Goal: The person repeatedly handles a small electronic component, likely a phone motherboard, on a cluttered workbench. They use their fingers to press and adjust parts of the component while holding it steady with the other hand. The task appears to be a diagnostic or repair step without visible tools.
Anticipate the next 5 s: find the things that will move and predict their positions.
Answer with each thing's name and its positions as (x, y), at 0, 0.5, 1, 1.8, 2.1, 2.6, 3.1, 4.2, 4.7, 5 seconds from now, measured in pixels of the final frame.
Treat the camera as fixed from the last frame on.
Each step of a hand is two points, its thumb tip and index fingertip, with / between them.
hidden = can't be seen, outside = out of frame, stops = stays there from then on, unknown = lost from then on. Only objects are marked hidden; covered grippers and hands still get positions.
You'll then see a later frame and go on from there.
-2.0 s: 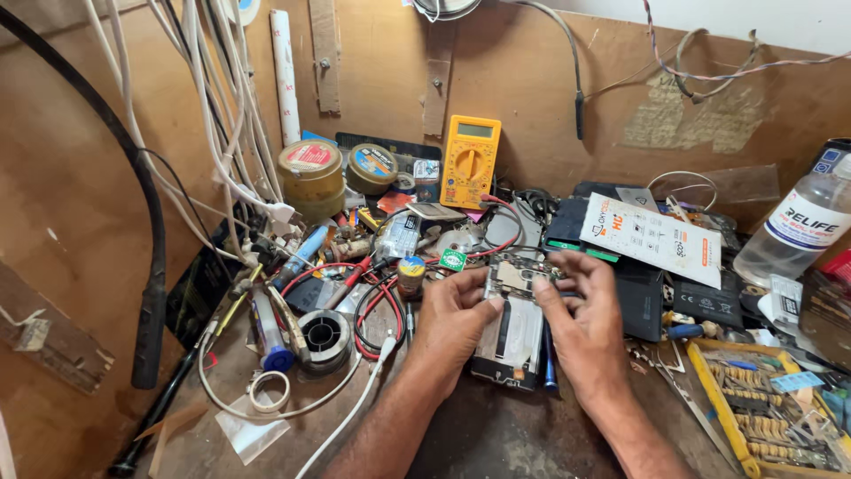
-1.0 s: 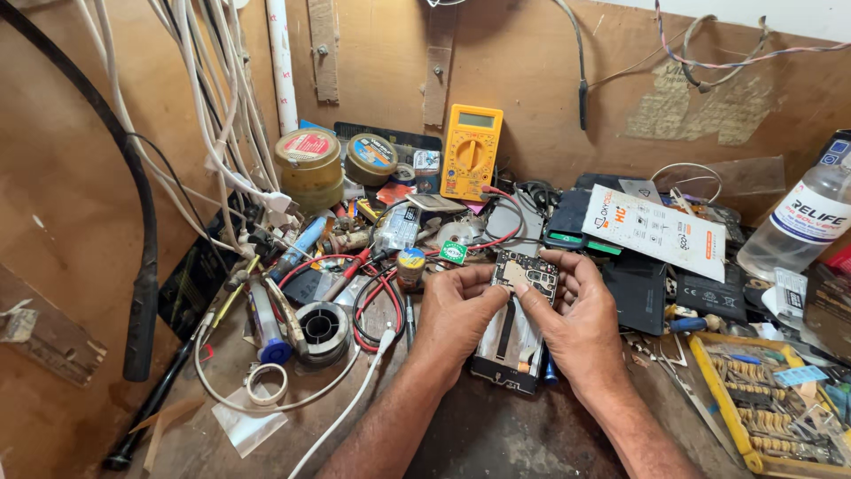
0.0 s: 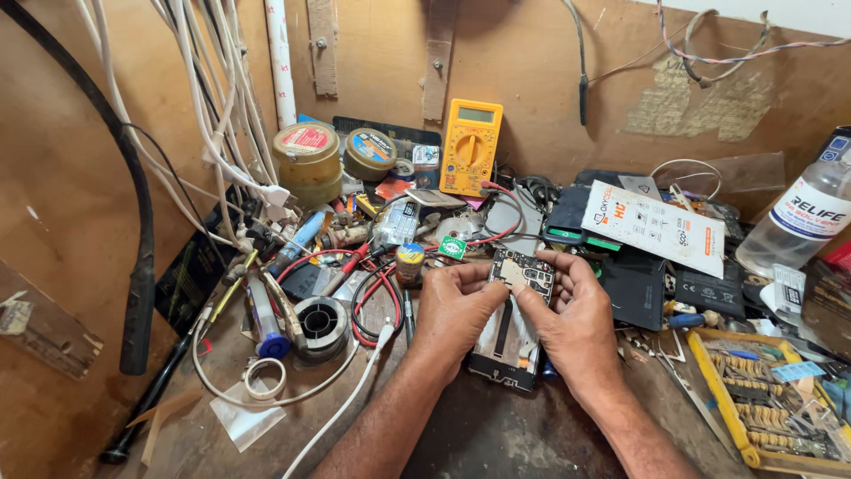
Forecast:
right hand: (518, 285)/(537, 255) (516, 285)/(536, 258) (541, 281)/(563, 256) (534, 304)/(534, 277) (534, 304)/(534, 278) (536, 310)/(528, 286) (534, 314)/(525, 284) (530, 316)/(517, 283) (525, 324)/(511, 280) (525, 327)/(510, 283)

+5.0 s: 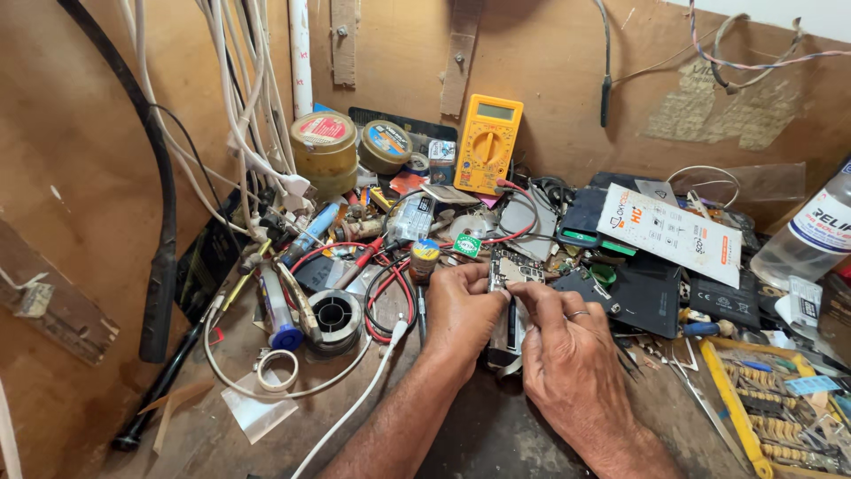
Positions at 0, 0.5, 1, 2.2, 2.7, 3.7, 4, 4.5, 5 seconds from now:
opened smartphone with exposed motherboard: (513, 315) (517, 317) (527, 333) (505, 266) (510, 276) (511, 278) (511, 278) (508, 278) (503, 273)
left hand: (504, 297)/(510, 280) (508, 290)/(503, 264) (528, 309)/(535, 275) (501, 286)/(490, 231) (503, 293)/(482, 238) (503, 294)/(486, 241) (502, 292)/(492, 246) (511, 299)/(501, 265) (505, 296)/(497, 258)
right hand: (535, 329)/(523, 284) (592, 290)/(594, 267) (570, 288)/(559, 289) (564, 283)/(567, 281) (532, 301)/(536, 289) (530, 298)/(535, 292) (529, 300)/(533, 292) (526, 300)/(530, 293) (545, 301)/(548, 276)

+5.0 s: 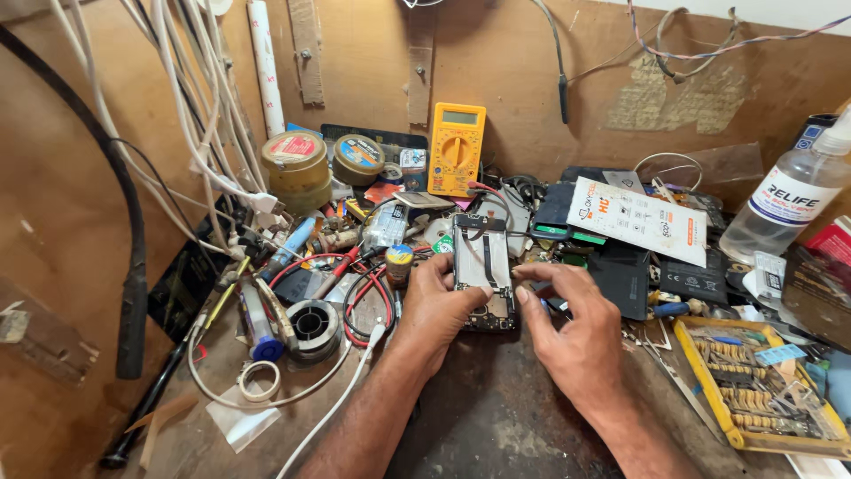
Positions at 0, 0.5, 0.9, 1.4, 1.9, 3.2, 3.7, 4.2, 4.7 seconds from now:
opened smartphone with exposed motherboard: (484, 271) (479, 268) (477, 266) (478, 266) (478, 270) (502, 275) (500, 278) stops
left hand: (487, 293)/(478, 258) (486, 288)/(478, 257) (477, 287)/(472, 253) (481, 284)/(480, 256) (484, 285)/(481, 263) (502, 294)/(498, 263) (504, 302)/(495, 269) (502, 304)/(497, 272) (495, 303)/(492, 270)
right hand: (523, 294)/(523, 270) (506, 313)/(506, 284) (492, 329)/(515, 272) (499, 330)/(514, 270) (504, 327)/(504, 284) (521, 293)/(524, 287) (519, 294)/(523, 291) (517, 294)/(521, 294) (513, 297)/(517, 295)

